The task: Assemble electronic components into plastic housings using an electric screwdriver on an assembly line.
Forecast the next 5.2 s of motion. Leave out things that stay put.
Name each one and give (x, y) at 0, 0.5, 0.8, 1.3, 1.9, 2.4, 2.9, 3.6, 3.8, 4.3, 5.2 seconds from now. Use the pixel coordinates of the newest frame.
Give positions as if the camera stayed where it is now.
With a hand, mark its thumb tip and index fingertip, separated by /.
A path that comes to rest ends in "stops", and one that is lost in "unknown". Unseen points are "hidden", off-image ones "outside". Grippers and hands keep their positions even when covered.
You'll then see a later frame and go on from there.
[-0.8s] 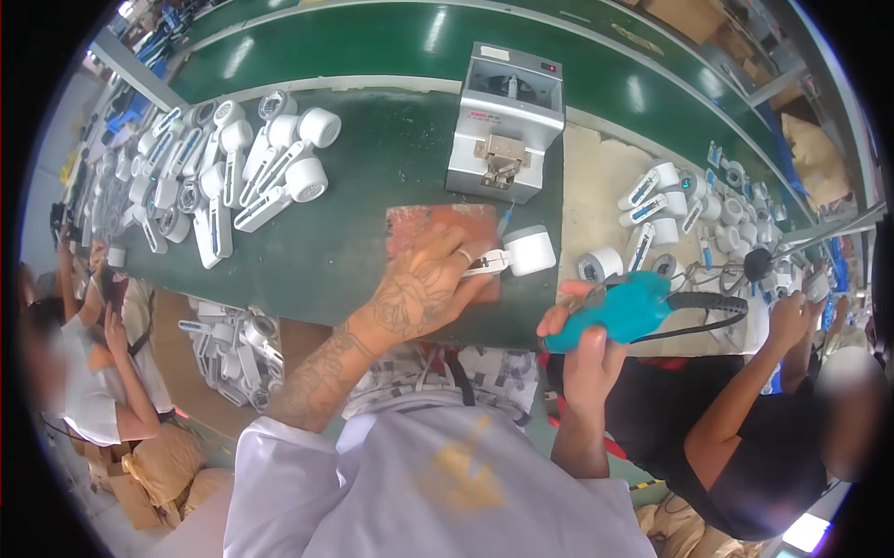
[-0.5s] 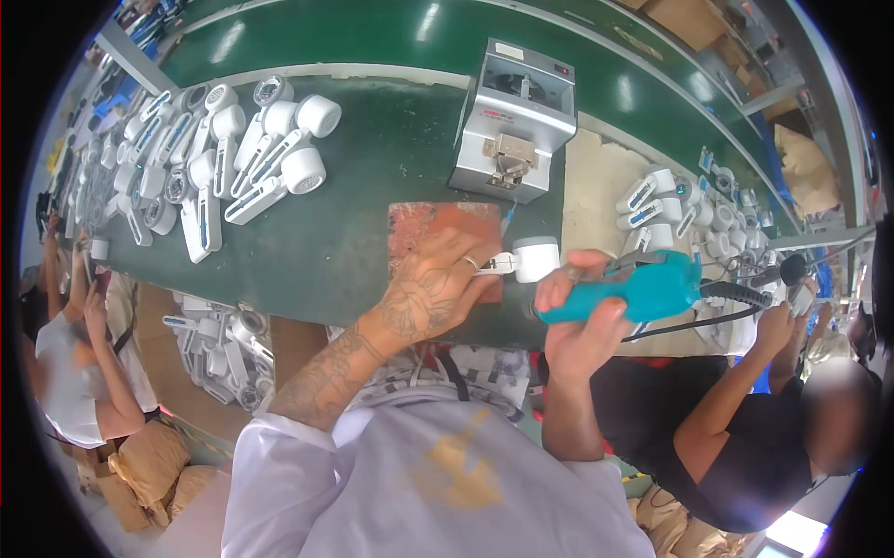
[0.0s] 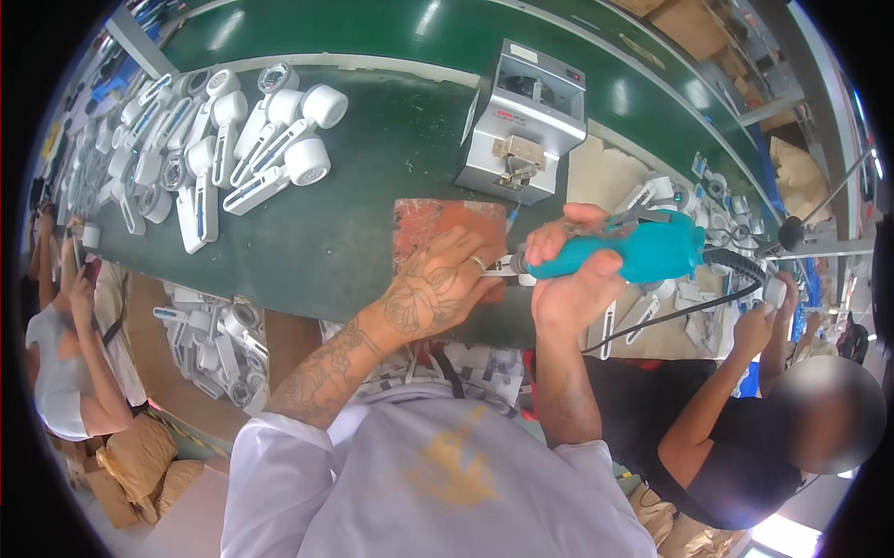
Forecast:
teal electric screwdriver: (624, 252) (617, 245) (621, 241) (619, 239) (627, 137) (614, 147) (610, 183) (588, 186) (616, 140) (631, 184) (611, 239)
white handheld fan: (503, 268) (500, 268) (502, 268) (502, 267) (502, 252) (504, 250) (502, 252) (500, 252) (500, 248) (503, 248) (497, 258)
left hand: (489, 282)/(497, 251) (488, 283)/(483, 258) (487, 284)/(484, 263) (487, 279)/(487, 254) (483, 245)/(497, 226) (481, 242)/(496, 228) (482, 243)/(496, 231) (482, 244)/(489, 231) (480, 243)/(492, 229) (480, 240)/(495, 222) (491, 267)/(495, 238)
right hand: (616, 271)/(572, 209) (601, 257)/(560, 198) (600, 256)/(558, 196) (591, 252)/(557, 199) (592, 126)/(574, 111) (585, 132)/(554, 134) (585, 179)/(552, 167) (564, 182)/(539, 179) (588, 126)/(563, 119) (607, 166)/(567, 159) (592, 247)/(559, 221)

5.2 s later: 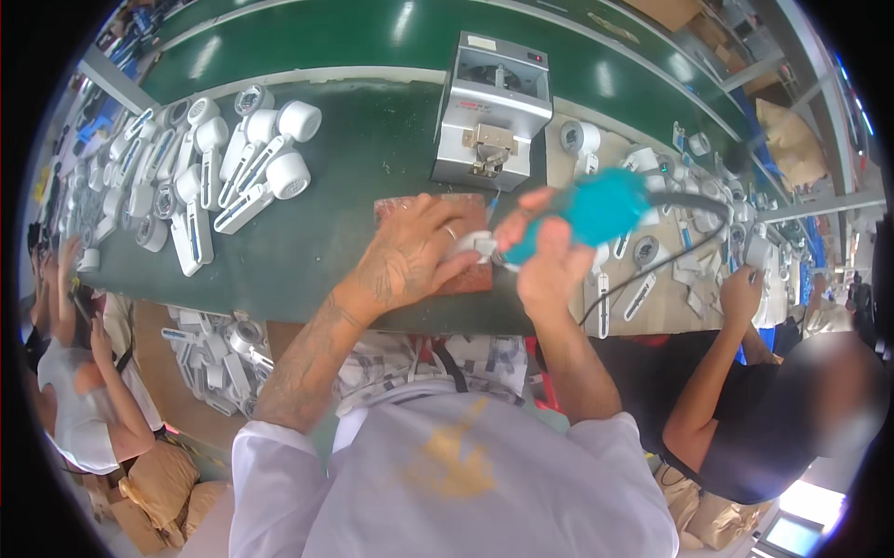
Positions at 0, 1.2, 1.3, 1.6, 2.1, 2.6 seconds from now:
teal electric screwdriver: (587, 213) (598, 314) (600, 314) (605, 322) (599, 311) (578, 317)
white handheld fan: (479, 246) (195, 204) (197, 203) (198, 204) (174, 226) hidden
left hand: (473, 255)/(475, 226) (201, 218)/(233, 202) (203, 216)/(232, 197) (222, 213)/(243, 191) (199, 239)/(209, 221) (121, 235)/(104, 238)
right hand: (565, 223)/(533, 202) (594, 337)/(555, 286) (594, 337)/(555, 286) (597, 344)/(563, 293) (588, 335)/(556, 284) (540, 337)/(532, 306)

